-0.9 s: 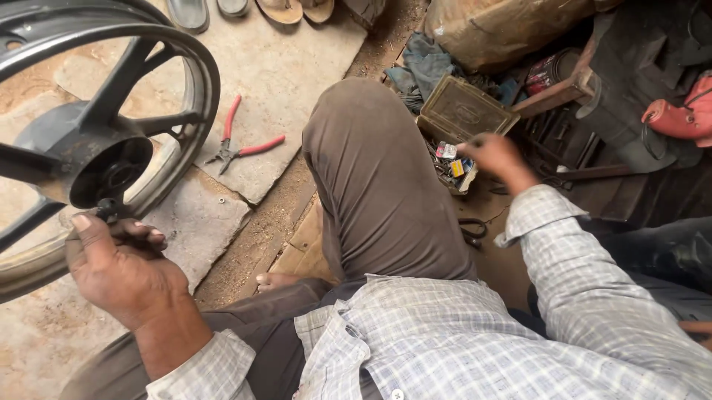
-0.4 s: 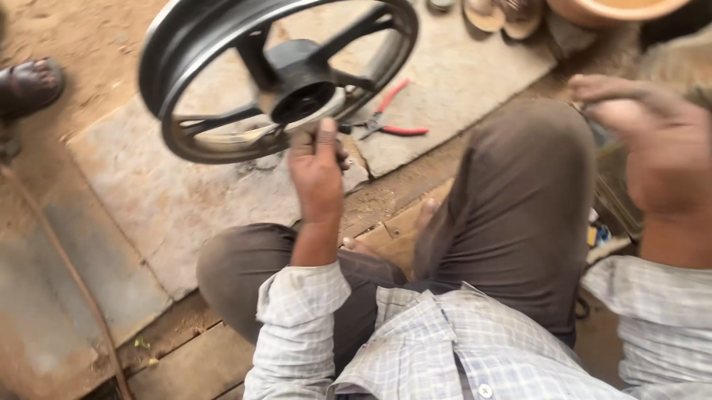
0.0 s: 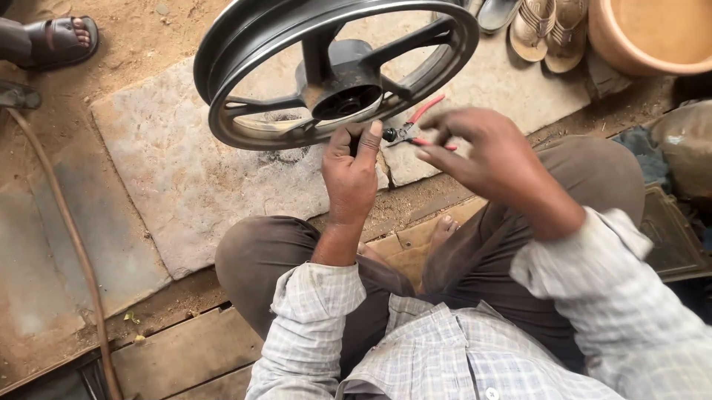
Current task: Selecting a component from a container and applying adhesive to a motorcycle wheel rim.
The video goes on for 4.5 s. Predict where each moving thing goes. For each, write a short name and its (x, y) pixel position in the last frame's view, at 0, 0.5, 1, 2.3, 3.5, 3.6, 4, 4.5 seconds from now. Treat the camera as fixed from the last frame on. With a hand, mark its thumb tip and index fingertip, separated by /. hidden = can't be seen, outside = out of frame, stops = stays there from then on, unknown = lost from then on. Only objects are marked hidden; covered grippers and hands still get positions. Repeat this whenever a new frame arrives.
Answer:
small black rubber valve stem: (389, 134) (377, 139) (384, 141) (385, 148) stops
left hand: (375, 126)/(378, 134) (366, 131)/(368, 138) (370, 129)/(370, 140) (372, 134)/(374, 148) (372, 134)/(376, 157) (373, 135)/(377, 157) (373, 136)/(371, 156) (369, 139)/(368, 152)
right hand: (421, 158)/(429, 141) (382, 152)/(381, 131) (392, 151)/(388, 132) (394, 158)/(389, 139) (388, 167)/(386, 145) (387, 168)/(385, 146) (390, 164)/(387, 141) (389, 163)/(385, 141)

